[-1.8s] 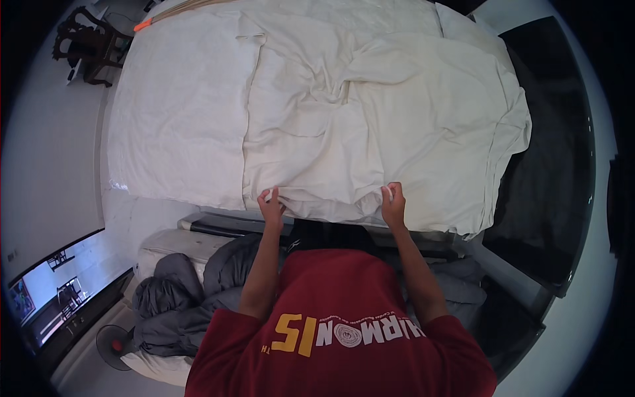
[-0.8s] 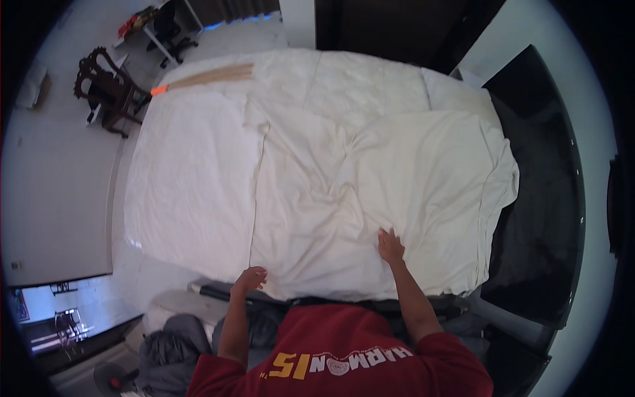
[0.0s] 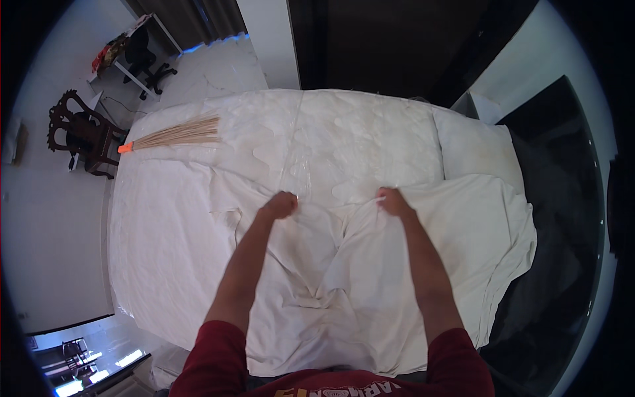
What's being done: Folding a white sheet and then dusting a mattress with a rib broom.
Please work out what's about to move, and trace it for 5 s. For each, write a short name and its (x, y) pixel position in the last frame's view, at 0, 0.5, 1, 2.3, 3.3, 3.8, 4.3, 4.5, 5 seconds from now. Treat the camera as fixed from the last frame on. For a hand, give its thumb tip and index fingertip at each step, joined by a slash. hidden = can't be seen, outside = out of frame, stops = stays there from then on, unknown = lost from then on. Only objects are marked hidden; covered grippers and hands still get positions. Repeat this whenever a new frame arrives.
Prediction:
white sheet: (327, 273) (317, 260) (302, 258) (303, 282) (274, 278) (273, 280) (269, 269) (271, 267) (249, 258)
left hand: (291, 202)/(293, 202) (301, 208)/(295, 194) (265, 197)/(261, 178) (301, 356)/(290, 342) (253, 358)/(246, 352) (242, 360)/(239, 355) (251, 367)/(253, 361) (230, 349)/(232, 343) (156, 312)/(143, 303)
right hand: (378, 204)/(378, 198) (390, 183)/(398, 173) (358, 179)/(364, 176) (347, 305)/(357, 289) (331, 356)/(331, 350) (261, 363)/(259, 356) (267, 371)/(269, 365) (267, 354)/(270, 351) (227, 317)/(227, 305)

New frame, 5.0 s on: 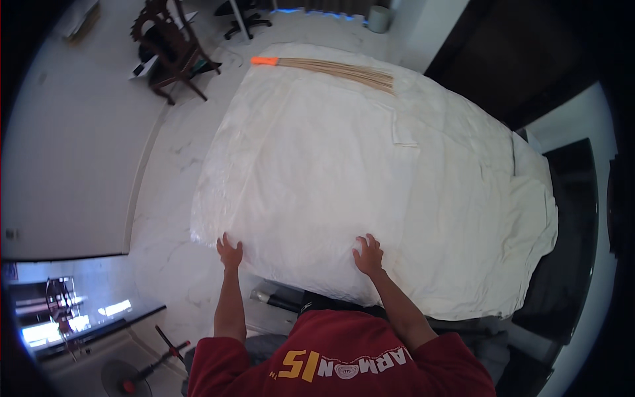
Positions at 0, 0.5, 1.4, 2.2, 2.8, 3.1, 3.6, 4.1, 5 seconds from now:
white sheet: (382, 198) (383, 196) (401, 204) (401, 204) (387, 205) (408, 212) (428, 216) (420, 210) (454, 215)
left hand: (242, 243)/(224, 231) (244, 242)/(236, 239) (344, 235)/(334, 202) (292, 230)/(273, 213) (258, 249)/(255, 245) (304, 265)/(299, 264) (345, 314)/(339, 310) (315, 253)/(314, 250) (343, 291)/(344, 297)
right hand: (355, 252)/(360, 238) (359, 242)/(364, 237) (377, 169)/(379, 154) (359, 253)/(362, 232) (315, 240)/(320, 234) (286, 216)/(304, 206) (343, 197)/(347, 197) (320, 179)/(324, 177) (401, 90)/(397, 92)

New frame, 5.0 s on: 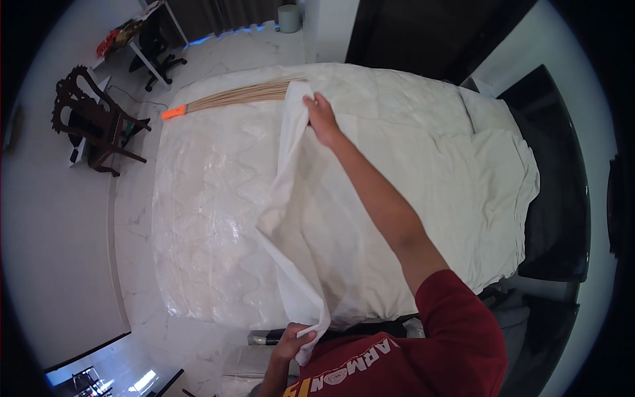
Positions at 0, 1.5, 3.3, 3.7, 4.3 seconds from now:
white sheet: (417, 198) (414, 210) (434, 225) (422, 217) (384, 210)
left hand: (314, 332)/(317, 336) (473, 302)/(478, 295) (372, 177)/(367, 179) (329, 137)/(320, 136) (237, 142)/(236, 143)
right hand: (305, 97)/(303, 101) (469, 239)/(473, 231) (370, 304)/(379, 303) (337, 298)/(339, 287) (290, 310)/(285, 297)

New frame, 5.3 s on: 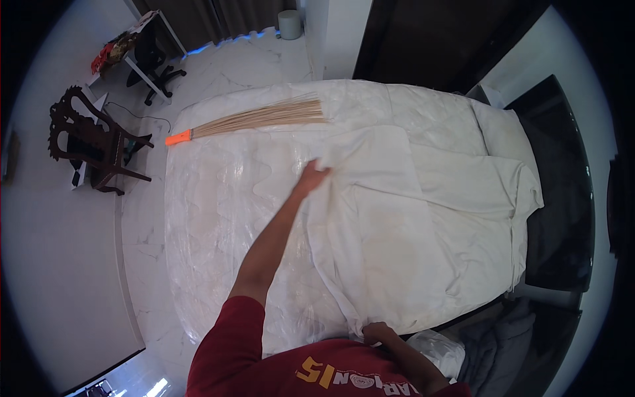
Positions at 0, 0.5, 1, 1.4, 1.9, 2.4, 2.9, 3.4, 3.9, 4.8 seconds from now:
white sheet: (412, 223) (398, 214) (399, 229) (402, 240) (400, 239) (401, 241) (420, 238) (438, 232) (435, 235) (478, 215)
left hand: (331, 170)/(327, 163) (260, 126)/(256, 128) (287, 288)/(270, 284) (270, 314)/(258, 301) (260, 317)/(255, 308) (264, 310)/(248, 298) (397, 322)/(405, 304) (402, 309)/(400, 292) (407, 298)/(401, 289) (472, 249)/(473, 225)
right hand: (367, 342)/(367, 336) (334, 338)/(335, 332) (309, 321)/(306, 315) (341, 299)/(339, 298) (417, 294)/(423, 300) (406, 315)/(410, 317) (458, 297)/(465, 298) (496, 277)/(503, 277) (511, 283)/(513, 282) (525, 164)/(523, 164)

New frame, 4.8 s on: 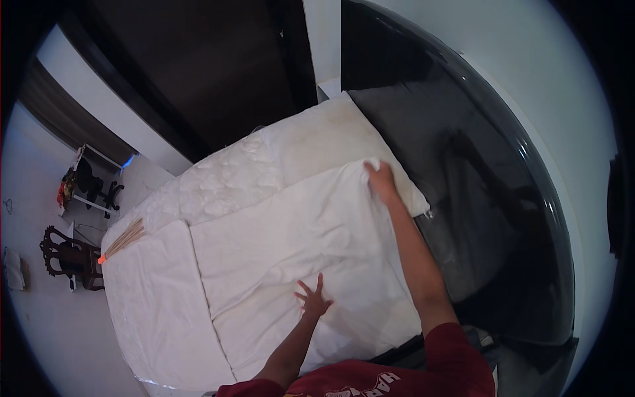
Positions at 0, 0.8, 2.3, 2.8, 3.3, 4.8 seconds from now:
white sheet: (273, 278) (282, 263) (258, 303) (220, 307) (190, 318) (198, 312)
left hand: (334, 302)/(321, 275) (327, 304)/(312, 274) (363, 351)/(360, 346) (290, 371)/(291, 366) (236, 396)/(238, 394) (170, 373)/(164, 372)
right hand: (369, 163)/(373, 164) (396, 218)/(408, 206) (381, 206)/(398, 196) (334, 146)/(334, 149) (251, 151)/(256, 144) (176, 296)/(173, 281)

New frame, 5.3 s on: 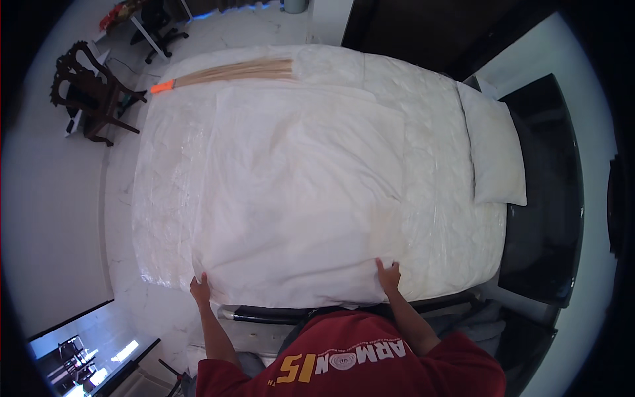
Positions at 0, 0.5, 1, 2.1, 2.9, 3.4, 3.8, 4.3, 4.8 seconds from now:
white sheet: (303, 189) (306, 202) (309, 220) (308, 167) (318, 165) (271, 156) (268, 168) (274, 169) (282, 202)
left hand: (204, 272)/(200, 276) (182, 265)/(183, 258) (209, 298)/(213, 295) (243, 203)/(226, 190) (265, 226)/(249, 211) (326, 245)/(323, 229) (236, 229)/(217, 226) (232, 214)/(229, 212) (251, 255)/(239, 245)
right hand: (375, 263)/(390, 262) (386, 257)/(385, 246) (389, 300)/(397, 298) (382, 208)/(399, 203) (421, 189)/(428, 191) (228, 224)/(226, 204) (311, 213)/(326, 201) (319, 207)/(321, 201) (342, 243)/(344, 229)

